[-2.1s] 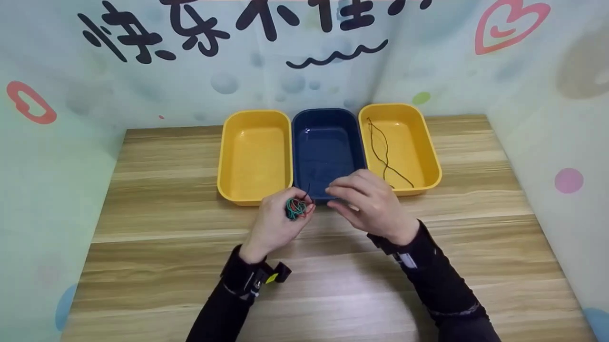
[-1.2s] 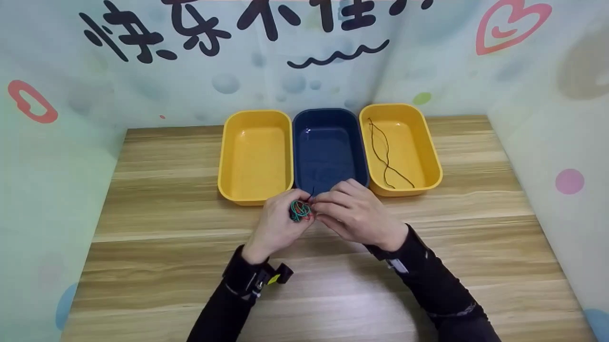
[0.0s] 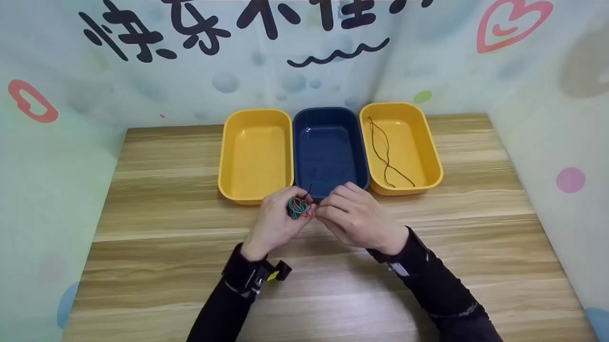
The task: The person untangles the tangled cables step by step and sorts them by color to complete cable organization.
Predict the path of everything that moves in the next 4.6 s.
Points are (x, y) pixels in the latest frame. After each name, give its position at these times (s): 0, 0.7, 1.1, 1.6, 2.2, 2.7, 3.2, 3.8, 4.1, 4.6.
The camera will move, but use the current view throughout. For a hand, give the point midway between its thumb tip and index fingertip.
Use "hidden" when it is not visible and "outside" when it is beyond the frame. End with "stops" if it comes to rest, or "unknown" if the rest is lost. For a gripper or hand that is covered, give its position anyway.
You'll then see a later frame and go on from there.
tangled bundle of colored wires: (297, 207) (279, 199) (268, 195) (264, 192) (256, 190) (268, 198) (287, 204) (280, 199) (285, 200) (274, 194)
red wire: hidden (318, 201) (312, 201) (312, 200) (310, 199) (326, 189) (339, 181) (336, 180) (342, 176) (337, 175)
left hand: (310, 199) (300, 191) (285, 179) (280, 177) (270, 173) (285, 186) (306, 201) (298, 197) (301, 197) (287, 192)
right hand: (316, 207) (331, 194) (328, 199) (335, 198) (337, 197) (356, 176) (370, 163) (372, 160) (379, 155) (379, 155)

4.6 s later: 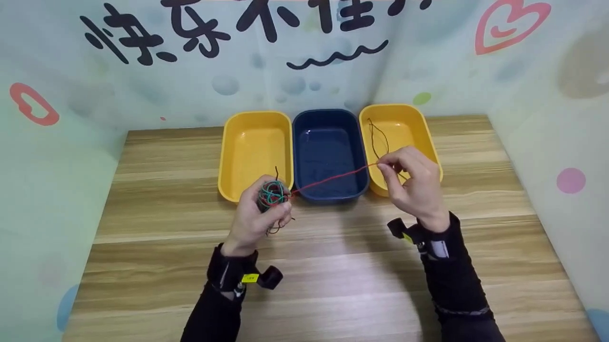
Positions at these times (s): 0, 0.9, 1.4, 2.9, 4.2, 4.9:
tangled bundle of colored wires: (273, 196) (239, 185) (221, 178) (227, 178) (233, 180) (237, 181)
red wire: (337, 177) (363, 165) (376, 136) (329, 154) stops
left hand: (287, 194) (259, 181) (240, 169) (247, 170) (254, 172) (256, 172)
right hand: (378, 157) (413, 137) (437, 127) (359, 153) (339, 176) (343, 175)

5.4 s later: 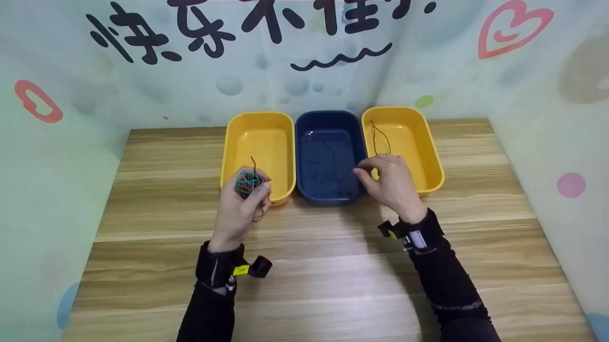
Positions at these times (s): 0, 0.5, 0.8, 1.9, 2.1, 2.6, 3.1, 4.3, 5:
tangled bundle of colored wires: (248, 183) (278, 197) (295, 205) (307, 215) (305, 214) (293, 202) (295, 201) (277, 193) (280, 200)
green wire: hidden hidden hidden hidden hidden (321, 208) (315, 202) (314, 204) (332, 193)
left hand: (268, 176) (291, 190) (303, 199) (317, 211) (315, 209) (309, 198) (310, 196) (294, 183) (298, 195)
right hand: (355, 162) (359, 164) (344, 181) (323, 205) (325, 203) (330, 198) (318, 203) (334, 202) (362, 180)

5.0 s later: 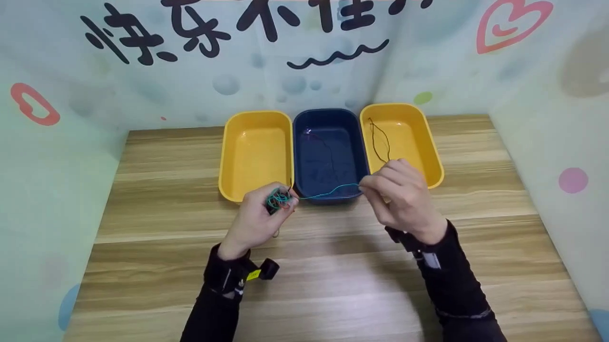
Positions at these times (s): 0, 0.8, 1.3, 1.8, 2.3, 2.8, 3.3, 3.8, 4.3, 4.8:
tangled bundle of colored wires: (278, 199) (273, 200) (263, 195) (254, 193) (255, 196) (277, 213) (274, 226) (260, 210) (241, 199) (236, 196)
green wire: (329, 192) (332, 188) (326, 186) (323, 186) (326, 184) (346, 180) (376, 173) (375, 137) (367, 132) (335, 143)
left hand: (295, 194) (286, 191) (272, 188) (266, 184) (263, 188) (286, 208) (287, 217) (272, 203) (257, 190) (252, 188)
right hand: (359, 178) (373, 174) (373, 175) (375, 176) (381, 171) (397, 152) (423, 131) (441, 125) (425, 126) (386, 124)

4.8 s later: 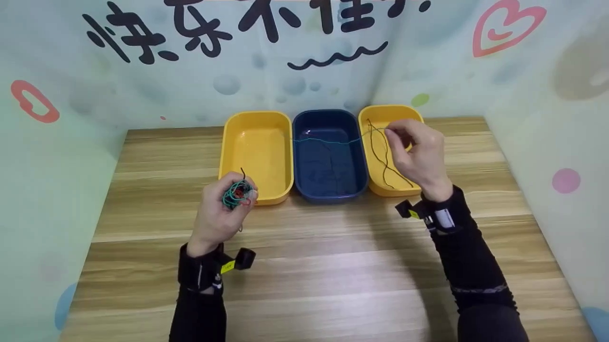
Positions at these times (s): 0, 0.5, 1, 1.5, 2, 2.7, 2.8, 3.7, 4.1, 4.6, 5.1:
tangled bundle of colored wires: (237, 194) (234, 193) (235, 193) (235, 194) (235, 193) (236, 194) (236, 193) (237, 193) (243, 195) (266, 202) (289, 208)
green wire: (335, 143) (302, 134) (273, 141) (259, 158) (253, 165) (260, 149) (260, 149) (263, 148) (268, 151) stops
left hand: (253, 186) (250, 185) (252, 185) (251, 185) (252, 184) (251, 186) (251, 186) (254, 185) (258, 187) (280, 195) (299, 201)
right hand: (385, 124) (341, 114) (301, 115) (274, 133) (267, 153) (269, 176) (269, 178) (277, 174) (291, 164) (321, 166) (325, 193)

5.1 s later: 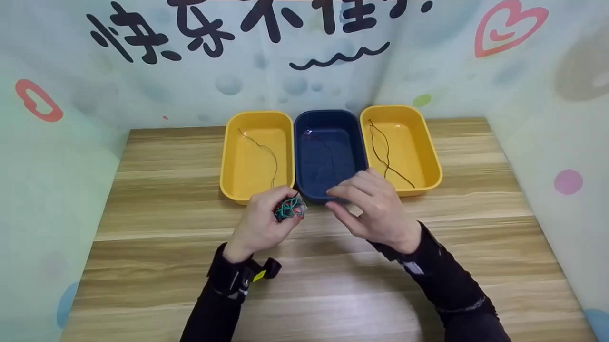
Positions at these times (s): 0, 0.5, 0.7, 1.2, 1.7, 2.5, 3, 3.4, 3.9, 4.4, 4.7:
tangled bundle of colored wires: (290, 207) (300, 206) (301, 206) (302, 206) (300, 206) (290, 197) (278, 191) (259, 183) (250, 180) (268, 188) (280, 195)
green wire: hidden hidden hidden hidden hidden (309, 198) (301, 206) (293, 210) (298, 198) (318, 182) (331, 179)
left hand: (300, 201) (301, 196) (299, 198) (299, 199) (305, 200) (301, 187) (287, 173) (265, 165) (256, 161) (276, 169) (293, 182)
right hand: (326, 192) (307, 211) (303, 211) (304, 206) (313, 200) (317, 197) (313, 206) (310, 215) (331, 203) (355, 167) (365, 154)

